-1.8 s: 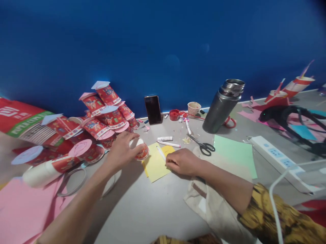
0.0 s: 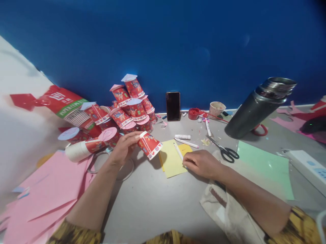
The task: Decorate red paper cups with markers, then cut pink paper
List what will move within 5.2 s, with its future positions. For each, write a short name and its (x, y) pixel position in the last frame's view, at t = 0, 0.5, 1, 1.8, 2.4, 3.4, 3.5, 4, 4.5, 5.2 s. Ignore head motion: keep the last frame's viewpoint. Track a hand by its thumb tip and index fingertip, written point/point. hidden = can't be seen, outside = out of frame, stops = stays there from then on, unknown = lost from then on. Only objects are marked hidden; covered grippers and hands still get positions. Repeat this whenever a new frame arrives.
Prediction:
red patterned paper cup: (149, 145) (153, 147) (158, 146) (158, 135) (165, 150) (165, 149) (165, 148) (163, 147) (161, 147) (168, 154)
white marker with red tip: (207, 127) (207, 127) (207, 127) (205, 128) (191, 152) (187, 152) (186, 153) (193, 142) (191, 141) (191, 145)
left hand: (143, 136)/(145, 134) (146, 141)/(148, 135) (152, 143)/(155, 135) (158, 143)/(152, 124) (168, 161)/(164, 138) (165, 160)/(162, 138) (165, 160)/(161, 138) (163, 158)/(157, 137) (163, 157)/(156, 137) (168, 162)/(162, 140)
right hand: (184, 162)/(185, 166) (182, 161)/(183, 160) (202, 136)/(201, 137) (208, 127)/(203, 124) (181, 150)/(181, 152) (179, 151)/(178, 155) (179, 152)/(178, 156) (187, 140)/(187, 143) (188, 140)/(188, 144) (186, 143)/(185, 145)

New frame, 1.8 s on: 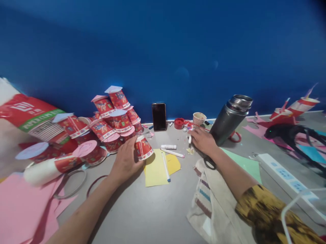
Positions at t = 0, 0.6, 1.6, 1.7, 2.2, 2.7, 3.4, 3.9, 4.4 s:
red patterned paper cup: (144, 148) (150, 163) (151, 162) (151, 162) (149, 160) (147, 160) (154, 167) (152, 166) (146, 161)
white marker with red tip: (190, 138) (174, 165) (171, 165) (170, 166) (177, 153) (176, 153) (175, 157) (178, 151) (183, 143)
left hand: (144, 156)/(138, 137) (153, 175)/(149, 151) (151, 174)/(148, 151) (151, 174)/(147, 151) (149, 172)/(142, 150) (149, 172)/(142, 150) (154, 177)/(148, 153) (155, 178)/(147, 153) (150, 175)/(142, 149)
right hand: (193, 137)/(189, 134) (165, 164)/(166, 166) (163, 164)/(163, 168) (163, 165)/(163, 169) (172, 153)/(172, 155) (173, 152)/(173, 156) (170, 155)/(169, 158) (172, 151)/(172, 153) (181, 142)/(177, 143)

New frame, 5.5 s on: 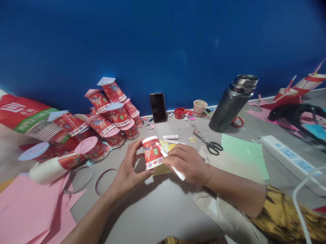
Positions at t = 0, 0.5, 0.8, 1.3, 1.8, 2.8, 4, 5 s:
red patterned paper cup: (153, 152) (161, 161) (157, 160) (151, 157) (151, 157) (155, 158) (150, 156) (148, 154)
white marker with red tip: (171, 162) (165, 169) (178, 159) (172, 161) (173, 159) (179, 147) (179, 137) (180, 144)
left hand: (155, 167)/(144, 140) (159, 173)/(153, 145) (155, 172)/(153, 146) (150, 168)/(149, 143) (150, 167)/(149, 144) (154, 170)/(149, 146) (147, 168)/(144, 143) (145, 167)/(142, 142)
right hand: (166, 163)/(159, 164) (161, 170)/(159, 173) (169, 160)/(164, 160) (165, 164)/(162, 163) (166, 160)/(164, 163) (173, 147)/(171, 148) (177, 138)/(175, 139) (172, 146)/(172, 146)

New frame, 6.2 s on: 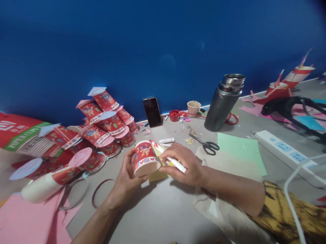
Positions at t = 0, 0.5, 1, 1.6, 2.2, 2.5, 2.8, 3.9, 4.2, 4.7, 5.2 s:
red patterned paper cup: (146, 159) (149, 164) (147, 160) (146, 159) (147, 162) (150, 165) stops
white marker with red tip: (170, 158) (167, 170) (171, 163) (173, 157) (174, 146) (172, 151) (171, 155) (174, 149) (173, 150) (172, 159) (172, 158)
left hand: (150, 174)/(138, 150) (153, 179)/(143, 149) (150, 174)/(140, 148) (149, 174)/(138, 149) (149, 174)/(140, 149) (151, 178)/(143, 150) stops
right hand: (159, 168)/(161, 162) (161, 170)/(155, 172) (165, 165)/(159, 166) (168, 158)/(164, 160) (172, 148)/(170, 147) (169, 154)/(166, 153) (167, 156)/(165, 158) (170, 150)/(169, 150) (170, 151)/(168, 152) (167, 160)/(165, 163) (167, 159)/(166, 162)

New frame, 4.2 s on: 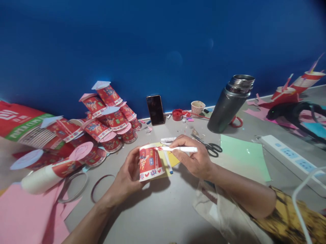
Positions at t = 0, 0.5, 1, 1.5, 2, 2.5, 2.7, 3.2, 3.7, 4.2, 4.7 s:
red patterned paper cup: (150, 163) (151, 161) (151, 161) (150, 159) (150, 160) (141, 157) (135, 158) (136, 159) (141, 160) (136, 160) (133, 152)
white marker with red tip: (177, 149) (174, 158) (175, 158) (178, 154) (176, 155) (178, 143) (179, 144) (177, 149) (174, 153) (176, 149) (185, 128)
left hand: (151, 179)/(143, 149) (152, 178)/(145, 148) (151, 178)/(145, 149) (151, 176)/(144, 149) (150, 175)/(143, 149) (143, 172)/(139, 146) (133, 173)/(142, 150) (134, 178)/(143, 153) (142, 178)/(143, 149) (138, 178)/(144, 156) (124, 158)/(136, 146)
right hand: (173, 151)/(171, 151) (170, 160)/(168, 162) (170, 158)/(169, 161) (173, 155)/(173, 160) (172, 155)/(172, 160) (174, 146)/(171, 144) (174, 146)/(170, 145) (173, 149)/(169, 150) (168, 158)/(166, 157) (172, 148)/(168, 151) (184, 126)/(179, 126)

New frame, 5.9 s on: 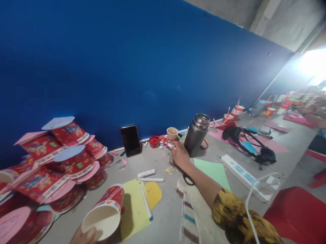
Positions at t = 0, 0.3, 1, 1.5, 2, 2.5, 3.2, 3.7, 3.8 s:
red patterned paper cup: hidden hidden hidden (113, 203) (124, 221) (110, 218) (116, 205) (128, 194) (129, 194)
white marker with red tip: (169, 146) (169, 146) (169, 148) (170, 155) stops
white marker with blue end: (146, 201) (146, 201) (146, 201) (146, 201) (146, 201) (146, 201) (147, 197) (151, 188) (153, 184)
right hand: (173, 148)/(171, 145) (171, 150)/(171, 147) (169, 152)/(171, 150) (166, 158)/(167, 159) (149, 240)/(142, 242) (158, 208)/(160, 213) (151, 204)/(151, 195) (156, 195)/(156, 195) (158, 192)/(157, 190)

